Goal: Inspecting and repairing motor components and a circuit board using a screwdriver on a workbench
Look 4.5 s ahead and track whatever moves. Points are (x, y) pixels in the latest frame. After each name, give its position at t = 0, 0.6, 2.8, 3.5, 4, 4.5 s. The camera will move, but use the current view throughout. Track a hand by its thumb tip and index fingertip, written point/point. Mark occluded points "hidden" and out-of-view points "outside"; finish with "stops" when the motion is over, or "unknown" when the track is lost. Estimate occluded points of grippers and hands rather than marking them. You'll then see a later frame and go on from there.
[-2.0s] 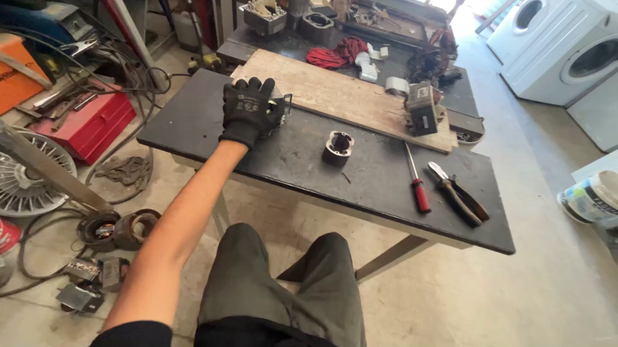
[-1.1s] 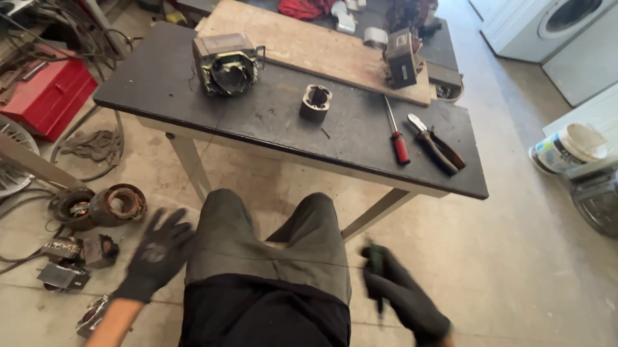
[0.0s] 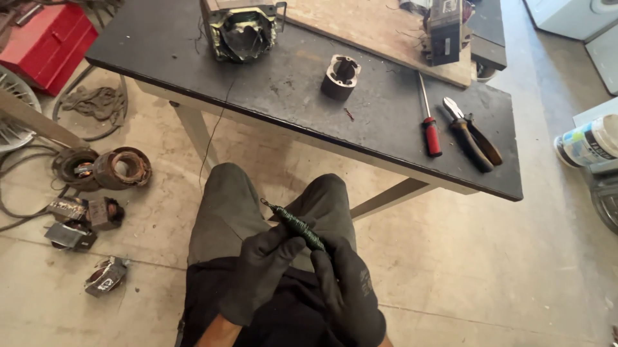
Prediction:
green wound wire bundle: (299, 228) (304, 253) (293, 237) (293, 243) (295, 253) (287, 238)
left hand: (302, 242)/(305, 242) (299, 255)/(314, 245) (292, 253)/(298, 234) (292, 251)/(297, 236) (290, 267)/(309, 260) (295, 253)/(301, 245)
right hand: (319, 255)/(312, 238) (318, 291)/(323, 279) (300, 274)/(298, 262) (297, 264)/(295, 276) (286, 225)/(293, 248) (312, 263)/(302, 261)

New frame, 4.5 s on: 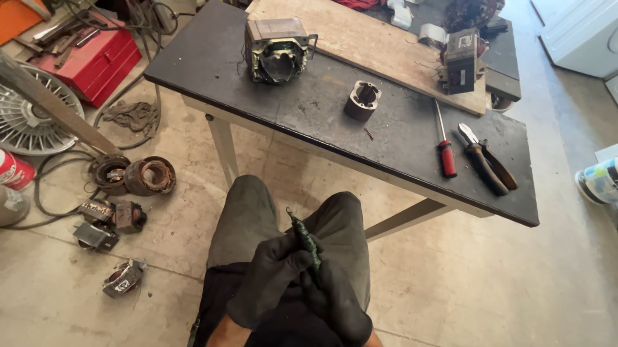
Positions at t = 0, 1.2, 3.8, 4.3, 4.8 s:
green wound wire bundle: (306, 242) (302, 233) (299, 242) (302, 225) (312, 197)
left hand: (314, 254)/(319, 248) (308, 245)/(307, 249) (298, 251)/(312, 252) (304, 237)/(309, 242) (312, 211)/(317, 209)
right hand: (328, 269)/(318, 267) (318, 271)/(317, 259) (306, 263)/(316, 281) (317, 266)/(315, 252) (320, 208)/(325, 210)

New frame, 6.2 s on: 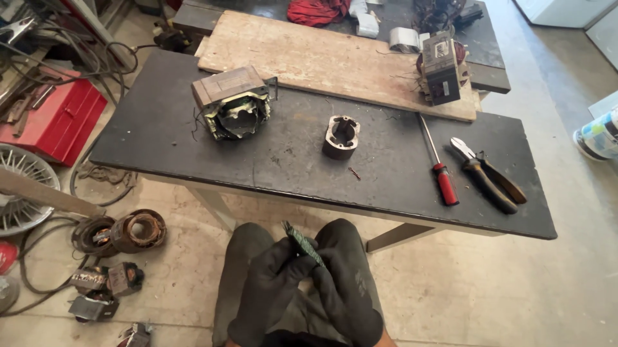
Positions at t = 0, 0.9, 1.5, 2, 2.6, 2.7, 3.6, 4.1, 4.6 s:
green wound wire bundle: (305, 245) (302, 222) (298, 195) (292, 178) (291, 176) (292, 176) (278, 159) (304, 176) (334, 189)
left hand: (313, 260)/(317, 247) (313, 236)/(317, 231) (310, 203)/(312, 200) (301, 189)/(305, 184) (293, 181)/(303, 176) (294, 179)/(300, 172) (287, 166)/(288, 173) (278, 190)/(292, 170) (297, 232)/(311, 206)
right hand: (310, 284)/(312, 272) (326, 234)/(321, 265) (316, 219)/(307, 226) (300, 212)/(299, 188) (302, 183)/(299, 207) (303, 179)/(295, 194) (295, 199)/(296, 178) (307, 194)/(303, 210) (317, 198)/(313, 198)

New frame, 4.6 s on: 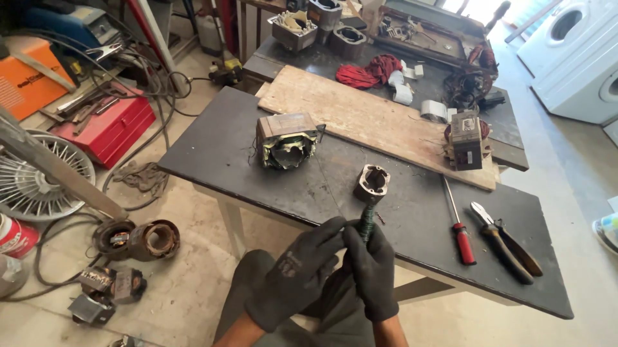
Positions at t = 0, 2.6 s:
green wound wire bundle: (367, 224) (379, 332)
left hand: (331, 254)/(348, 233) (293, 174)/(297, 161)
right hand: (351, 229)/(347, 229) outside

